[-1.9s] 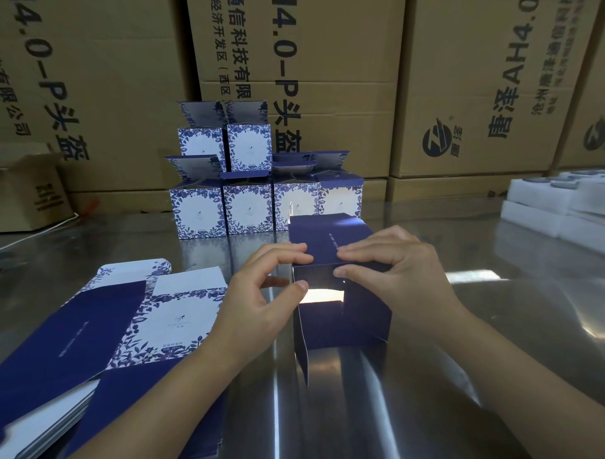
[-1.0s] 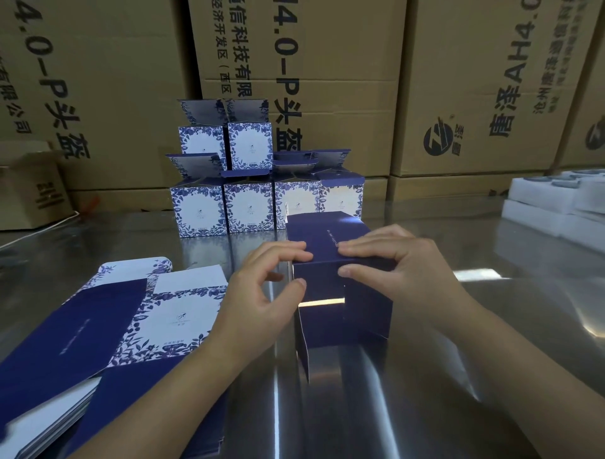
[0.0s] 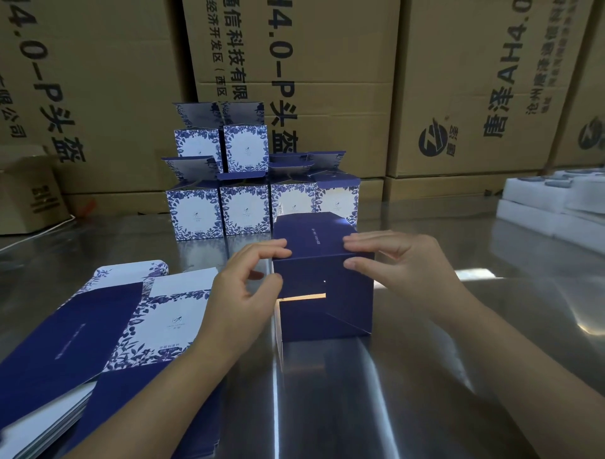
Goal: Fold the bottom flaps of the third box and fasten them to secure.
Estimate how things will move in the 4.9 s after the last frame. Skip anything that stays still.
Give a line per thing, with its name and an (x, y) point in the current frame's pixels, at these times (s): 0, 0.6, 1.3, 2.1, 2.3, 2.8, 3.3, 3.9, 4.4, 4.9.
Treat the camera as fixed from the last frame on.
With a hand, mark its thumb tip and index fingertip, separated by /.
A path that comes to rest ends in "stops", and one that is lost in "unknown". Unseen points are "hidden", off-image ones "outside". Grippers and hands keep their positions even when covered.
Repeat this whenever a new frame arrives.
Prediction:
navy blue floral paper box: (321, 277) (322, 275) (316, 273) (347, 286) stops
left hand: (271, 276)/(293, 255) (272, 275)/(293, 253) (266, 273)/(287, 253) (325, 303)/(321, 247) (324, 303)/(323, 248) (323, 303)/(324, 251) (322, 304)/(325, 252) (319, 303)/(324, 252) (311, 300)/(320, 249) (310, 298)/(322, 253)
right hand: (345, 264)/(344, 240) (348, 262)/(349, 242) (351, 261)/(349, 244) (315, 272)/(316, 258) (314, 270)/(312, 262) (312, 272)/(306, 265) (315, 269)/(309, 270) (317, 272)/(313, 263) (320, 271)/(321, 256) (321, 271)/(321, 256)

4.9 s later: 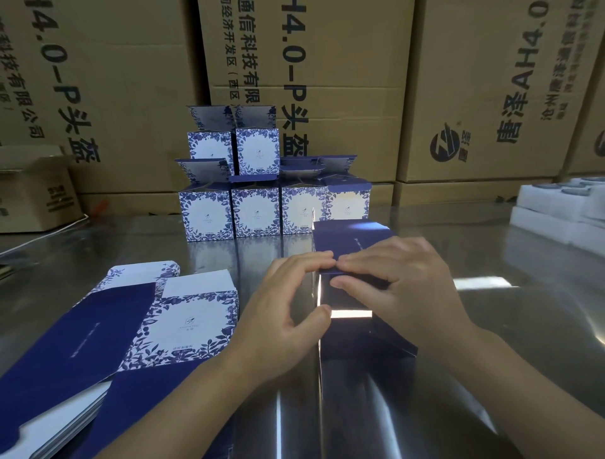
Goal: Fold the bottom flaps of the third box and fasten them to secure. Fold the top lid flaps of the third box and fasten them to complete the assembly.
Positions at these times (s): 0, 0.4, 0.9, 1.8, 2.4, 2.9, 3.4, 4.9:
navy blue floral paper box: (362, 289) (362, 288) (363, 289) (361, 289) (356, 282) (362, 263) (337, 280) (334, 289)
left hand: (326, 304)/(338, 258) (326, 301)/(341, 260) (325, 302)/(340, 260) (320, 301)/(338, 262) (317, 287)/(321, 246) (287, 261)/(314, 257) (290, 262)/(297, 257) (328, 280)/(336, 263)
right hand: (336, 277)/(336, 261) (343, 279)/(340, 260) (343, 278)/(341, 260) (348, 280)/(347, 262) (355, 267)/(353, 252) (412, 219)/(400, 229) (394, 229)/(380, 246) (335, 280)/(327, 265)

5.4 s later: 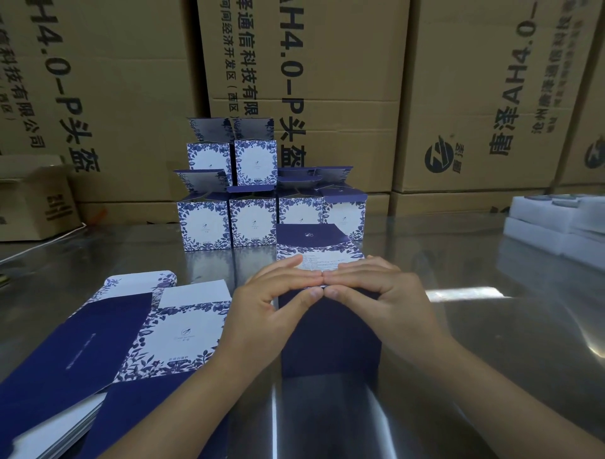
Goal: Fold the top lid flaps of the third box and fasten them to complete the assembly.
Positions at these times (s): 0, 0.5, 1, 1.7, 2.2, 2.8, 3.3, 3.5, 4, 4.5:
left hand: (321, 289)/(330, 277) (320, 288)/(327, 273) (314, 294)/(312, 280) (300, 291)/(309, 273) (302, 288)/(311, 273) (327, 300)/(326, 276) (316, 303)/(321, 276) (325, 302)/(326, 282) (321, 295)/(327, 275) (304, 302)/(311, 279)
right hand: (326, 289)/(318, 278) (323, 290)/(318, 274) (345, 297)/(335, 274) (351, 294)/(338, 273) (350, 288)/(335, 270) (323, 301)/(316, 287) (323, 308)/(314, 279) (329, 305)/(317, 275) (332, 300)/(318, 276) (353, 303)/(336, 280)

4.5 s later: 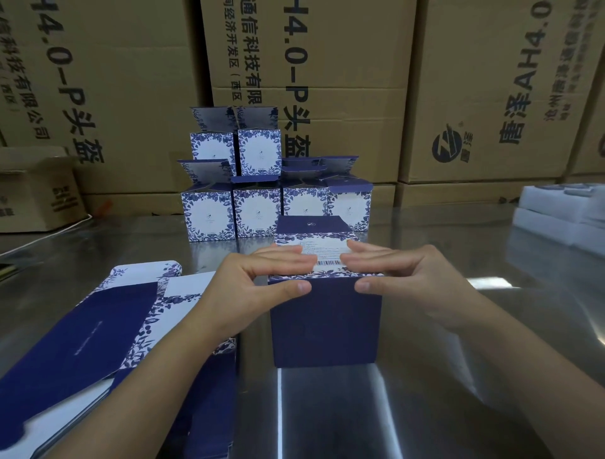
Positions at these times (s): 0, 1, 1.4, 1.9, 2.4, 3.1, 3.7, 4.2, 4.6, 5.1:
navy blue floral paper box: (323, 290) (322, 278) stops
left hand: (310, 290)/(317, 267) (323, 300)/(297, 229) (326, 308)/(292, 229) (323, 298)/(306, 247) (319, 292)/(304, 252) (315, 285)/(300, 252) (313, 282)/(297, 254) stops
right hand: (359, 291)/(342, 268) (334, 305)/(347, 232) (333, 303)/(351, 237) (338, 298)/(352, 244) (334, 292)/(354, 253) (331, 285)/(353, 251) (329, 282)/(351, 250) stops

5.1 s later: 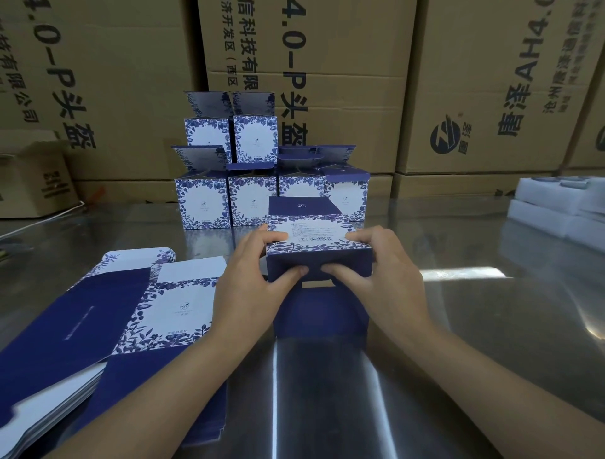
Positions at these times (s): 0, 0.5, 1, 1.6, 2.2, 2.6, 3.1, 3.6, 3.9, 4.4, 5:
navy blue floral paper box: (318, 266) (320, 267) (327, 259) (333, 256) (324, 248) (322, 221) (320, 210) (329, 246) (326, 238) (322, 231) (322, 233)
left hand: (305, 265)/(290, 238) (276, 238)/(294, 224) (257, 240)/(282, 245) (298, 259)/(292, 227) (280, 240)/(289, 228) (270, 244)/(262, 215) (267, 245)/(270, 227) (270, 224)/(284, 232) (258, 229)/(269, 231) (255, 241)/(267, 238) (260, 245)/(259, 227)
right hand: (323, 266)/(348, 237) (364, 236)/(351, 234) (378, 227)/(367, 231) (387, 217)/(350, 241) (374, 245)/(350, 243) (392, 224)/(354, 227) (379, 243)/(367, 219) (380, 220)/(375, 221) (379, 221)/(376, 219) (370, 234)/(366, 211) (366, 239)/(365, 217)

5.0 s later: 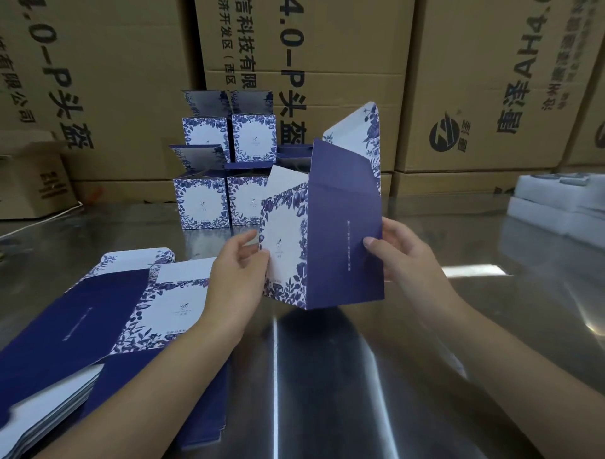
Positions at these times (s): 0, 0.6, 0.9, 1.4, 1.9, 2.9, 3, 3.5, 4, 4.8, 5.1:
navy blue floral paper box: (321, 232) (322, 254) (324, 263) (323, 261) (320, 261) (323, 258) (322, 259) (319, 257) (317, 256) (320, 255) (321, 251)
left hand: (259, 244)/(258, 227) (262, 236)/(276, 248) (264, 245)/(267, 257) (308, 264)/(313, 220) (300, 256)/(304, 228) (285, 248)/(291, 231) (286, 247)/(292, 233) (282, 240)/(295, 239) (282, 241)/(291, 249) (310, 256)/(313, 256) (307, 254)/(311, 250)
right hand: (366, 237)/(364, 216) (357, 260)/(361, 218) (364, 253)/(362, 223) (376, 245)/(378, 214) (351, 266)/(339, 235) (333, 264)/(314, 245) (334, 263)/(314, 245) (346, 243)/(336, 234) (348, 244)/(332, 239) (332, 250)/(324, 254) (329, 251)/(322, 250)

